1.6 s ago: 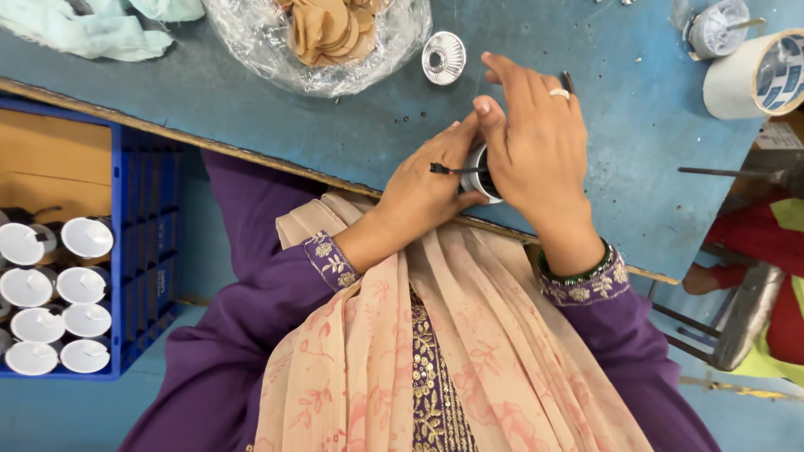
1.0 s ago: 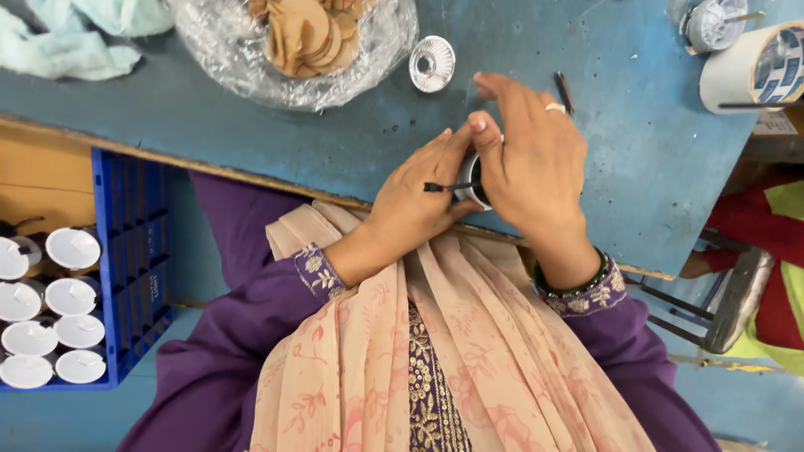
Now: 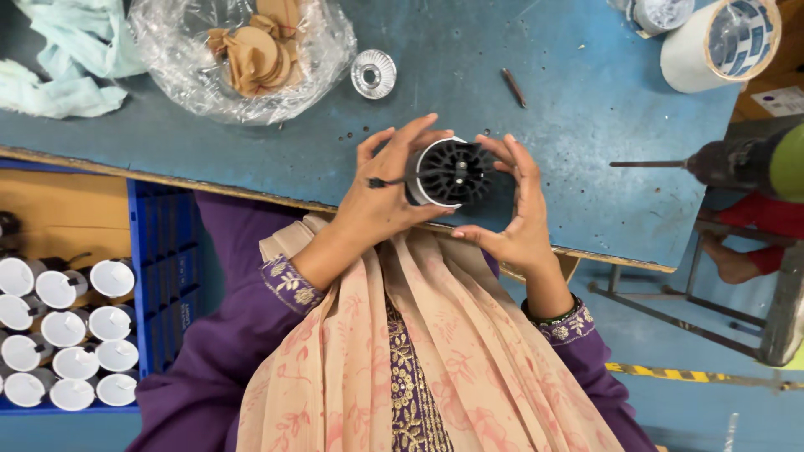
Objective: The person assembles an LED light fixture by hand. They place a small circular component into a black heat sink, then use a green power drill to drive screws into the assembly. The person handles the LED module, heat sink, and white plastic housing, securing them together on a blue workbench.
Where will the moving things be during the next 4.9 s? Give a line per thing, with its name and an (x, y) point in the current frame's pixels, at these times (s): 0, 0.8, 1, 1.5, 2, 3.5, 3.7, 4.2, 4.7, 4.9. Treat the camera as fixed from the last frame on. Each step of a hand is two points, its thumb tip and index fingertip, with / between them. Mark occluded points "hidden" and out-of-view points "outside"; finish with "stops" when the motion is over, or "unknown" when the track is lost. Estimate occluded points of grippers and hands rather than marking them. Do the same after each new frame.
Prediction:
black heat sink with white housing: (448, 173) (439, 157) (436, 178) (450, 174) (462, 176) (450, 175) stops
green power drill: (776, 164) (776, 164) (776, 164) (776, 164) (776, 164) (776, 164) outside outside outside outside
left hand: (451, 214)/(430, 117) (428, 212)/(432, 105) (432, 215)/(440, 137) (447, 215)/(443, 120) (462, 215)/(434, 107) outside outside outside outside (465, 16)/(476, 12)
right hand: (449, 236)/(512, 135) (470, 219)/(518, 132) (488, 213)/(519, 133) (469, 216)/(511, 133) (446, 212)/(494, 133) outside outside outside outside outside

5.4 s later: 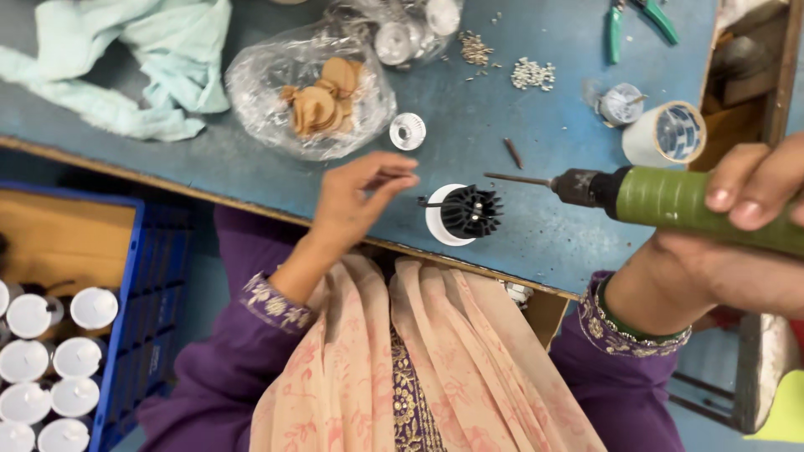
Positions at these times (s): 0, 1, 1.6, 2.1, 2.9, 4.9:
green power drill: (697, 203) (649, 183) (636, 185) (607, 183) (553, 175) (730, 218)
small metal screw: (416, 177) (432, 178) (439, 185) (453, 203) hidden hidden
left hand: (404, 178)/(407, 161) (426, 181)/(415, 145) (437, 184)/(429, 144) (447, 206)/(438, 168) (446, 222)/(437, 175) (445, 233)/(470, 162)
right hand: outside/(780, 221) outside/(765, 204) outside/(767, 201) outside/(718, 188) (793, 237)/(664, 155) outside

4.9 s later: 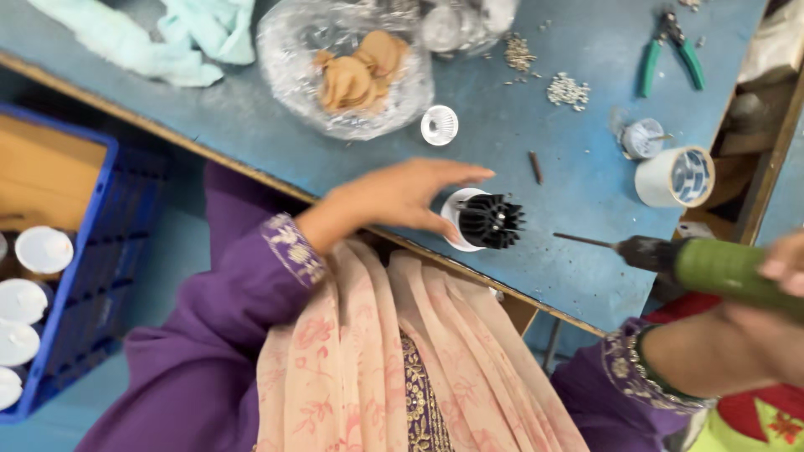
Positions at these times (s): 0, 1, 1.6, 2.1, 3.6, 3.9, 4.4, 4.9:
black heat sink with white housing: (484, 220) (482, 221) (482, 221) (482, 221) (456, 214) (446, 211) (456, 227) hidden
green power drill: (735, 270) outside (750, 284) (737, 267) (785, 301) (763, 289) (681, 221) (637, 169)
small metal screw: hidden hidden (511, 166) (511, 190) hidden hidden hidden hidden
left hand: (455, 235)/(494, 168) (500, 65)/(503, 52) (507, 161)/(515, 140) (509, 187)/(523, 155) (491, 195)/(503, 196) (484, 194)/(508, 176) (451, 249)/(475, 198) (478, 241)/(484, 202)
right hand: outside/(798, 295) outside/(793, 247) outside outside (790, 369)/(679, 208) (740, 351)/(653, 192) (678, 306)/(584, 176) (631, 286)/(617, 167)

